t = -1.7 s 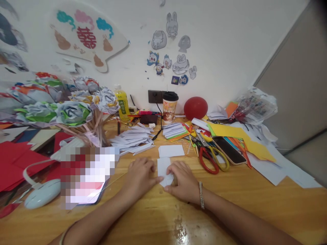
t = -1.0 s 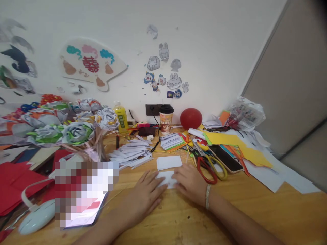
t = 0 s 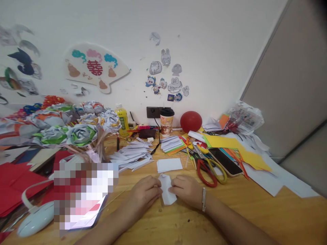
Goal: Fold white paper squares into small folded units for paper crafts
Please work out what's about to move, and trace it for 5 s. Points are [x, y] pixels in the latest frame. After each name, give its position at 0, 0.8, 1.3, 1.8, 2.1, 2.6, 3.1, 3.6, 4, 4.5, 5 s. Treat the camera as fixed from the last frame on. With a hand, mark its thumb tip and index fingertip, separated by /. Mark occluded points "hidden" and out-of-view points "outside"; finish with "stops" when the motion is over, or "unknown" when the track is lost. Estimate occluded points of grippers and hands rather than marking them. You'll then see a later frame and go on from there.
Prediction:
left hand: [160, 191]/[164, 196] [167, 204]/[169, 204] [169, 196]/[165, 200] [165, 191]/[164, 192] [167, 191]/[164, 192] [166, 191]/[164, 191] [166, 191]/[164, 191] [164, 189]/[163, 193] [164, 189]/[164, 192] [167, 191]/[165, 196] [164, 210]/[173, 201]
right hand: [170, 190]/[171, 193] [174, 193]/[175, 196] [172, 198]/[172, 198] [172, 191]/[173, 193] [172, 191]/[173, 193] [167, 199]/[172, 192] [173, 189]/[172, 188] [172, 190]/[173, 192] stops

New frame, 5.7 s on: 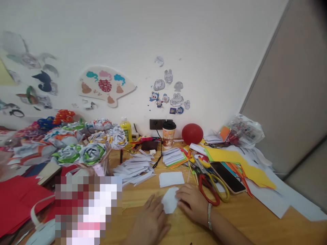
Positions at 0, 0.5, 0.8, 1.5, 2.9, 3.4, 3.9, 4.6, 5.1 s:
white folded paper: [170, 199] [170, 201] [169, 201] [168, 201] [166, 205] [168, 202] stops
left hand: [169, 220]/[168, 217] [163, 206]/[161, 213] [162, 206]/[160, 213] [159, 203]/[160, 206] [164, 224]/[170, 201] [156, 203]/[161, 208] [159, 202]/[159, 211] [157, 203]/[156, 203] [161, 213]/[162, 205]
right hand: [179, 201]/[174, 201] [179, 208]/[175, 199] [179, 203]/[177, 206] [177, 203]/[179, 206] [177, 201]/[168, 197] [176, 201]/[174, 206] [175, 200]/[173, 205] [178, 199]/[179, 197] [174, 204]/[171, 202]

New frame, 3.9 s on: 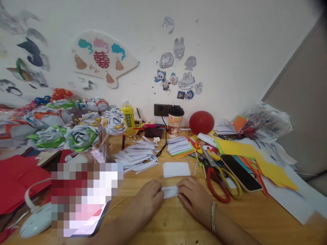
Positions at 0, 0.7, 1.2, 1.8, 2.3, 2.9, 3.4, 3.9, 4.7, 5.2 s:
white folded paper: [170, 192] [170, 190] [171, 191] [171, 192] [171, 193] [172, 193] [173, 195] [174, 196] [168, 171] hidden
left hand: [162, 193]/[162, 201] [159, 192]/[159, 192] [164, 203]/[165, 195] [165, 197]/[167, 194] [163, 193]/[162, 198] [165, 222]/[172, 190] [158, 224]/[168, 195] [170, 235]/[172, 190] [151, 189]/[160, 177] [151, 193]/[158, 184]
right hand: [179, 192]/[177, 196] [182, 190]/[183, 188] [178, 195]/[175, 193] [176, 192]/[175, 194] [178, 190]/[178, 197] [180, 202]/[172, 188] [191, 204]/[178, 190] [185, 211]/[176, 195] [175, 175]/[174, 180] [171, 163]/[169, 160]

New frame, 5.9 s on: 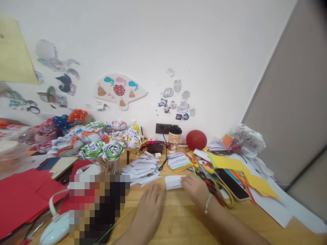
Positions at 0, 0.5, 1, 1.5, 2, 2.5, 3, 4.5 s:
white folded paper: [174, 181] [173, 202] [192, 178] [175, 215] [175, 217] [175, 216] [182, 219] [175, 209]
left hand: [155, 203]/[164, 190] [180, 231]/[182, 230] [171, 225]/[171, 200] outside outside/[189, 237] outside/[190, 235] [168, 244]/[185, 230] [174, 222]/[170, 228]
right hand: [183, 185]/[181, 188] [181, 203]/[182, 211] [200, 175]/[197, 178] [183, 217]/[183, 225] [185, 215]/[182, 219] [183, 215]/[181, 216] [198, 224]/[193, 217] [180, 222]/[180, 227]

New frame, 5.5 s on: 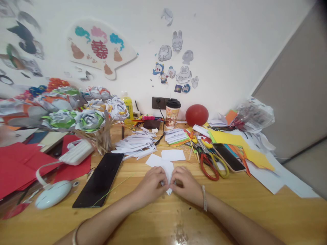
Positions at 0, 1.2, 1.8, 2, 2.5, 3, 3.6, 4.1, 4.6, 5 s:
flat white paper sheet: [155, 161] [155, 161] [155, 161] [155, 161] [155, 161] [155, 161] [155, 161] [177, 162] stops
left hand: [168, 185]/[166, 188] [165, 185]/[165, 187] [166, 184]/[164, 185] [167, 184]/[164, 185] [166, 184]/[162, 184] [162, 179]/[166, 173] [169, 187]/[167, 189] [167, 188]/[166, 190] stops
right hand: [171, 186]/[172, 187] [169, 193]/[171, 183] [172, 185]/[171, 180] [172, 186]/[171, 180] [169, 190]/[170, 177] [175, 179]/[168, 177] [182, 181]/[170, 183] [177, 178]/[170, 179] [174, 189]/[170, 189] [174, 193]/[172, 188]

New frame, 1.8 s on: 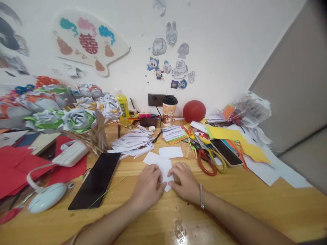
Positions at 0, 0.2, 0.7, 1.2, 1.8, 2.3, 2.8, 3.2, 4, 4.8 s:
flat white paper sheet: [152, 159] [152, 159] [152, 159] [152, 159] [152, 159] [174, 159] stops
left hand: [164, 182]/[161, 183] [164, 181]/[162, 183] [164, 181]/[159, 181] [159, 177]/[164, 170] [167, 184]/[165, 186] [164, 185]/[164, 187] [161, 184]/[165, 184] [163, 185]/[166, 186] [163, 180]/[164, 184] [164, 180]/[163, 183]
right hand: [170, 182]/[169, 177] [170, 183]/[169, 177] [167, 188]/[168, 174] [173, 176]/[165, 175] [179, 177]/[168, 180] [175, 175]/[168, 176] [171, 187]/[168, 187] [172, 190]/[169, 186] [171, 178]/[170, 181] [169, 185]/[170, 178]

